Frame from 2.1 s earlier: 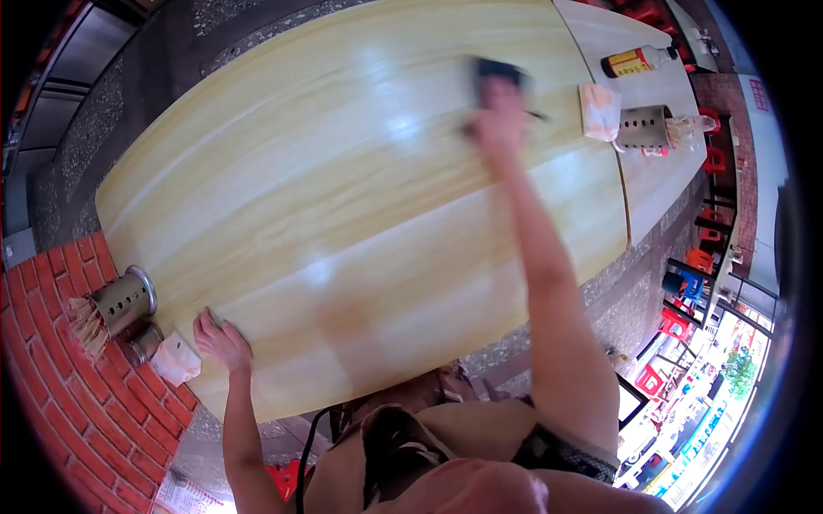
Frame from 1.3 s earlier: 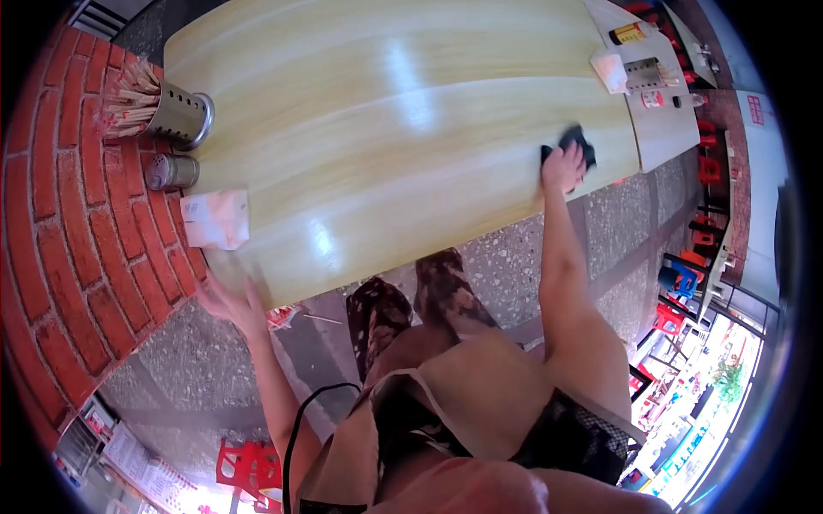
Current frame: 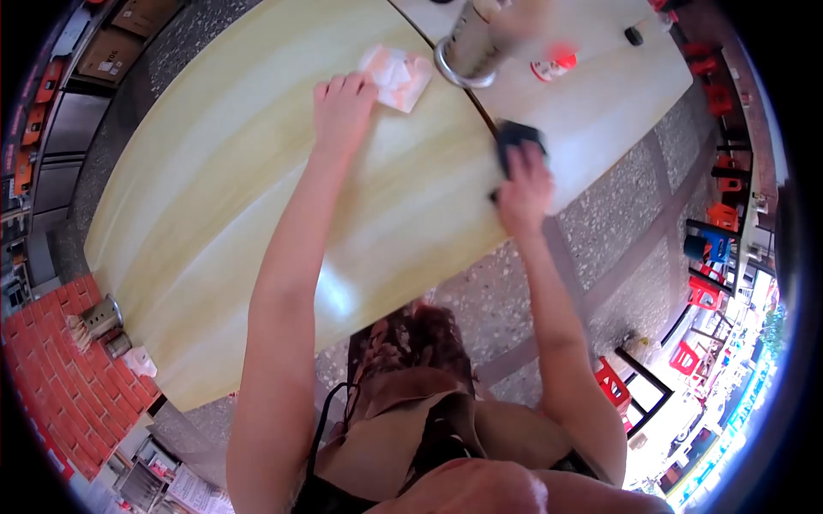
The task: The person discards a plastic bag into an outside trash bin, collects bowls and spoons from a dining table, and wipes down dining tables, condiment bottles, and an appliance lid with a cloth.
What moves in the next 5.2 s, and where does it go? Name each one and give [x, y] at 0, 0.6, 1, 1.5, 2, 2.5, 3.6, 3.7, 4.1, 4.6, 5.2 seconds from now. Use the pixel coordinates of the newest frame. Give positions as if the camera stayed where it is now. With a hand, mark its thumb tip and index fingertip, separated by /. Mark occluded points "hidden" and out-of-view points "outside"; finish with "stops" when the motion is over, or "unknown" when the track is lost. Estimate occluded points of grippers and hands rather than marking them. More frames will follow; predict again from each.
dark gray and yellow cloth: [518, 146] [220, 79] [421, 110] [585, 211] [572, 204] [582, 209] [486, 76] [479, 82] [472, 105] [424, 28] [565, 127]
pink and white tissue pack: [396, 77] [193, 219] [285, 107] [318, 106] stops
perforated steel chopstick holder: [476, 45] [476, 45] [476, 45] [476, 45] [476, 45] [481, 24] [419, 131] [426, 138] [439, 145] [408, 92] [393, 56]
pale whitish wood-grain table: [579, 90] [579, 90] [579, 90] [561, 48] [557, 43] [562, 93] stops
left hand: [362, 102]/[370, 89] [215, 242]/[209, 242] [308, 137]/[299, 122] [548, 212]/[541, 207] [536, 203]/[534, 203] [524, 36]/[521, 8] [467, 164]/[474, 145] [466, 169]/[479, 149] [444, 193]/[473, 155] [431, 103]/[425, 92] [574, 76]/[563, 39]
right hand: [490, 192]/[496, 158] [233, 110]/[224, 90] [426, 152]/[416, 117] [588, 182]/[577, 184] [572, 168]/[560, 168] [582, 181]/[571, 180] [506, 94]/[487, 77] [497, 98]/[483, 79] [483, 101]/[466, 99] [426, 60]/[413, 32] [585, 166]/[571, 135]

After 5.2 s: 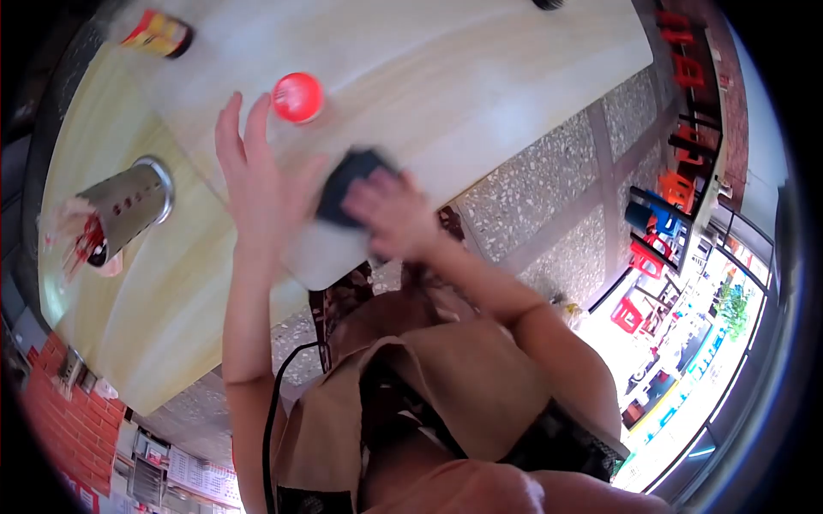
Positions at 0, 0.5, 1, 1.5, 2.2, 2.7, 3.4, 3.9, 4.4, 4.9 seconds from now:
dark gray and yellow cloth: [354, 184] [478, 108] [567, 62] [268, 156] [264, 52] [278, 182] outside outside [430, 116] outside
small white jar with red lid: [297, 99] [257, 222] [242, 317] [228, 287] [199, 206] [233, 293] [198, 166] [188, 128] stops
left hand: [306, 157]/[264, 114] [277, 205]/[221, 223] [251, 306]/[219, 336] [240, 280]/[200, 308] [215, 200]/[167, 229] [244, 291]/[208, 321] [217, 159]/[169, 167] [303, 91]/[255, 78] [301, 91]/[268, 70] [298, 92]/[269, 74]
right hand: [382, 232]/[357, 198] [471, 156]/[466, 128] [552, 77]/[557, 55] [311, 181]/[285, 166] [298, 83]/[278, 69] [313, 213]/[290, 198] [469, 11]/outside [362, 8]/outside [447, 124]/[419, 114] [364, 2]/outside

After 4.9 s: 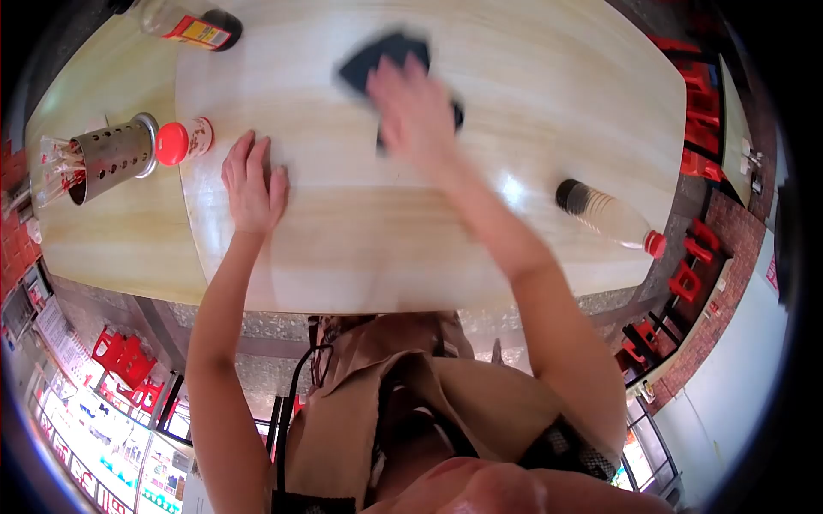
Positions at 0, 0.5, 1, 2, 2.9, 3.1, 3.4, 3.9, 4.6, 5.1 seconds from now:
dark gray and yellow cloth: [390, 75] [353, 229] [351, 200] [456, 237] hidden outside hidden outside outside outside
yellow-label sauce bottle with black cap: [190, 24] [190, 24] [191, 29] [237, 12] [395, 453] [426, 372] [436, 504] [666, 452] outside outside
left hand: [279, 169]/[265, 139] [175, 101]/[114, 94] outside [261, 32]/[217, 21] outside [367, 497]/outside outside unknown
right hand: [388, 117]/[376, 84] [374, 257]/[376, 217] [331, 244]/[337, 200] [452, 213]/[449, 166] unknown

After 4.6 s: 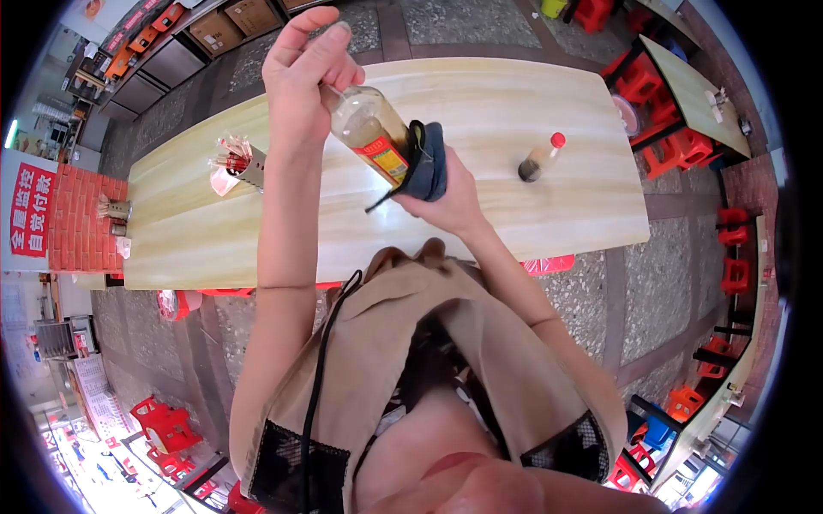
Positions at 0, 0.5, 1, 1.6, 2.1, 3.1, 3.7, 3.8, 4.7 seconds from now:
dark gray and yellow cloth: [424, 163] [428, 218] [391, 205] [317, 194] [314, 234] [564, 186] [584, 153] [601, 150] [449, 56]
yellow-label sauce bottle with black cap: [373, 135] [362, 179] [332, 180] [269, 190] [255, 208] [249, 200] stops
clear sauce bottle with red cap: [540, 158] [540, 158] [540, 158] [540, 158] [540, 158] [540, 158] [538, 139] [547, 130] [429, 124]
left hand: [330, 30]/[329, 16] [282, 64]/[291, 35] [242, 94]/[239, 79] [190, 146]/[182, 147] [164, 207]/[160, 211] [355, 154]/[342, 136] [545, 174]/[532, 148] [547, 170]/[531, 141] [423, 169]/[422, 132]
right hand: [395, 192]/[422, 139] [411, 241]/[392, 189] [374, 235]/[367, 178] [308, 225]/[309, 190] [311, 184]/[298, 207] [572, 189]/[571, 180] [604, 160]/[593, 146] [633, 174]/[620, 144] [462, 47]/[442, 40]

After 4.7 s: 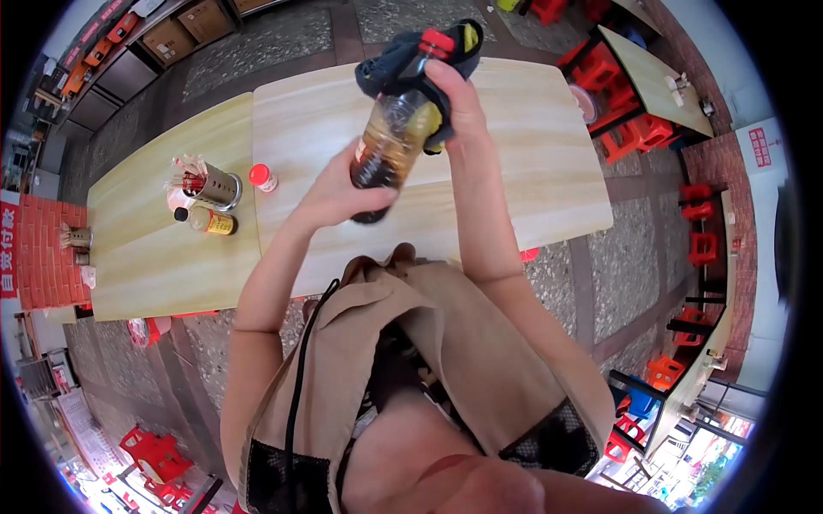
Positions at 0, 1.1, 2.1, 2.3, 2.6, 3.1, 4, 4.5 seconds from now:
dark gray and yellow cloth: [414, 67] [388, 119] [366, 207] [352, 179] [330, 205] [498, 216] [302, 214] [553, 159]
clear sauce bottle with red cap: [392, 139] [371, 101] [228, 254] [209, 256] [202, 250] stops
left hand: [389, 190]/[385, 147] [357, 166]/[326, 121] [190, 243]/[187, 250] [198, 240]/[193, 251] [179, 244]/[169, 253] [305, 214]/[282, 201] [289, 223]/[278, 219] [308, 182]/[292, 173]
right hand: [429, 59]/[407, 49] [343, 134]/[376, 99] [368, 203]/[362, 199] [346, 208]/[345, 177] [300, 231]/[294, 205] [482, 232]/[486, 209] [285, 230]/[283, 218] [540, 155]/[549, 153]

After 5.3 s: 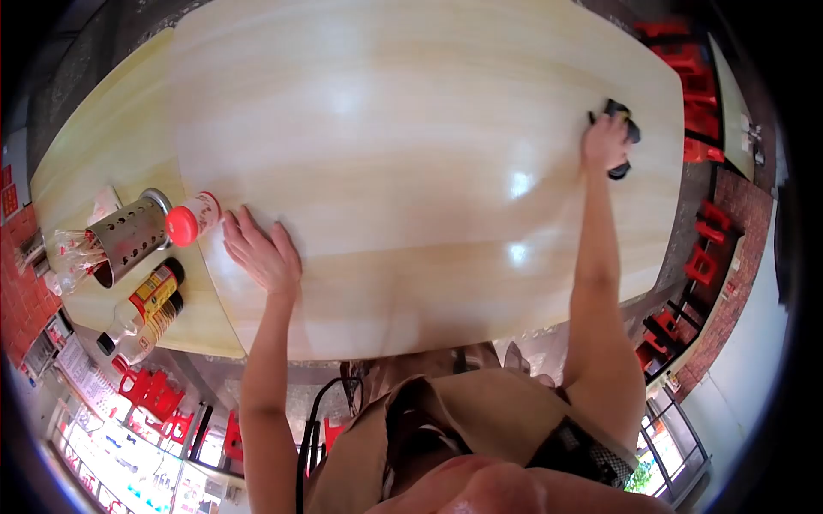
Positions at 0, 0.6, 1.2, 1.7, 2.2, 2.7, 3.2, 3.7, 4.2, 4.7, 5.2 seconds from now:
dark gray and yellow cloth: [619, 128] [450, 0] [251, 48] [663, 164] [628, 335] [540, 306] [311, 314] [651, 273] [620, 253] [397, 282] [587, 160]
left hand: [274, 225]/[240, 208] [275, 226]/[243, 207] [272, 227]/[241, 206] [275, 226]/[242, 206] [271, 222]/[240, 206] [319, 334]/[305, 323] [312, 343]/[286, 331] [319, 328]/[295, 327] [317, 327]/[292, 327] [326, 335]/[302, 332] [330, 335]/[305, 334]
right hand: [585, 112]/[601, 104] [430, 30]/[450, 3] [231, 78]/[228, 54] [664, 158]/[672, 158] [643, 353]/[644, 348] [571, 314]/[581, 290] [314, 335]/[303, 322] [638, 276]/[648, 269] [612, 270]/[621, 262] [411, 313]/[403, 304] [586, 182]/[592, 163]

